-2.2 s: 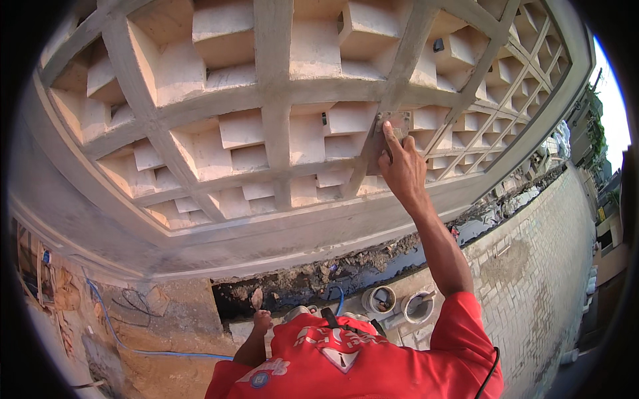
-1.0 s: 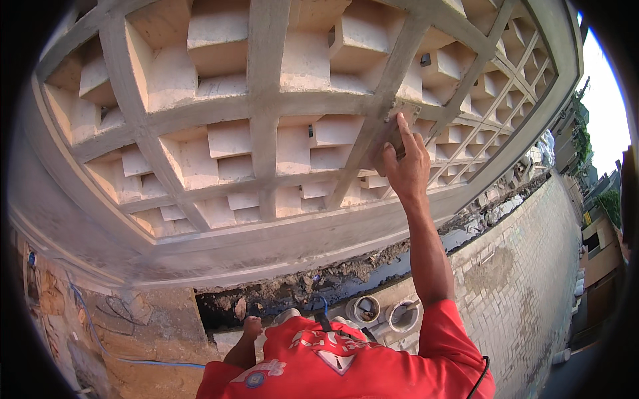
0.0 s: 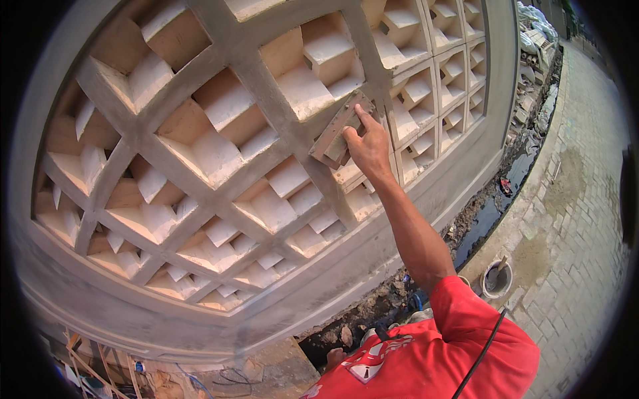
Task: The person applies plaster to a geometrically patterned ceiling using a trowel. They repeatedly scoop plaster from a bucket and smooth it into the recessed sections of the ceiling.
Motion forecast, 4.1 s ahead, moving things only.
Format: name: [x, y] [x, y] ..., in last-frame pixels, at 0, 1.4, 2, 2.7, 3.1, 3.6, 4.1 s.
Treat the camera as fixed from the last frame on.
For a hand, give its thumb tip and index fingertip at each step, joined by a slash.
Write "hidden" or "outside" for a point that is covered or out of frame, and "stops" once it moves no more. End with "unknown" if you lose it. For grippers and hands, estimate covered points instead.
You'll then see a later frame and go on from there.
rectangular plastering trowel: [342, 131] [340, 156] [343, 134] [331, 132] [344, 146] [315, 156] [296, 119]
right hand: [349, 131]/[358, 108] [341, 164]/[338, 131] [347, 134]/[334, 113] [333, 129]/[322, 108] [350, 151]/[343, 118] [317, 170]/[313, 139] [301, 132]/[294, 97]

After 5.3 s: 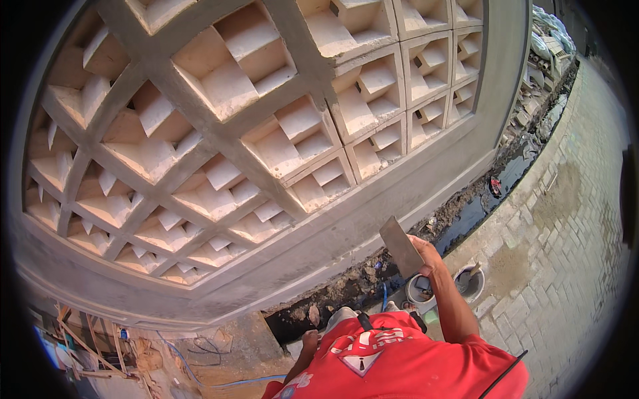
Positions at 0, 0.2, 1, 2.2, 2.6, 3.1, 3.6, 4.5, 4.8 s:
rectangular plastering trowel: [401, 247] [417, 253] [500, 311] [529, 341] [525, 313] [514, 273] [515, 279] [511, 270] [506, 272]
yellow-bristled paintbrush: hidden hidden [424, 292] [418, 291] [422, 270] [357, 137] [342, 111] [366, 171] [375, 152]
left hand: [317, 329]/[317, 329] [327, 338]/[327, 339] [392, 354]/[390, 353] [425, 295]/[424, 299] [434, 284]/[428, 283] [402, 148]/[369, 153] [389, 118]/[357, 124] [396, 173]/[374, 177] [393, 189]/[376, 174]
right hand: [409, 239]/[400, 238] [424, 246]/[416, 247] [507, 304]/[505, 305] [523, 324]/[522, 327] [515, 287]/[514, 290] [517, 267]/[516, 270] [513, 267]/[513, 270] [512, 262]/[511, 264] [505, 262]/[505, 264]

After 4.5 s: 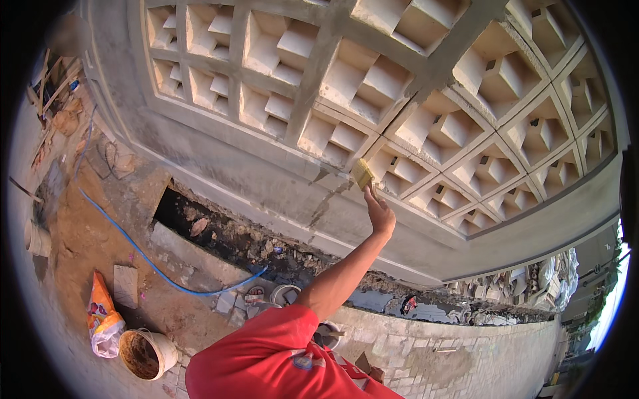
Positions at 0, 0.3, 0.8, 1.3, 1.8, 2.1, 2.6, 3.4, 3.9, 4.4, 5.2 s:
rectangular plastering trowel: [363, 365] [359, 362] [351, 350] [339, 357] [324, 368] [310, 372] [284, 316] [297, 322] [311, 339] [305, 336] [306, 342]
yellow-bristled paintbrush: [364, 179] [388, 174] [310, 125] [269, 278] [270, 316] [273, 307] [276, 305] [287, 307] stops
left hand: [384, 202]/[368, 185] [373, 205]/[379, 180] [275, 143]/[300, 128] [260, 282]/[261, 275] [268, 317]/[271, 316] [274, 310]/[271, 311] [251, 332]/[249, 320] [247, 329]/[249, 322] [240, 323]/[243, 315] [244, 322]/[246, 313] [249, 321]/[251, 313]
right hand: [370, 361]/[368, 362] [366, 355]/[364, 356] [358, 348]/[355, 348] [344, 355]/[341, 354] [333, 372]/[330, 371] [321, 375]/[317, 375] [291, 318]/[291, 317] [305, 325]/[303, 323] [316, 343]/[315, 341] [310, 340]/[309, 338] [310, 347]/[309, 343]

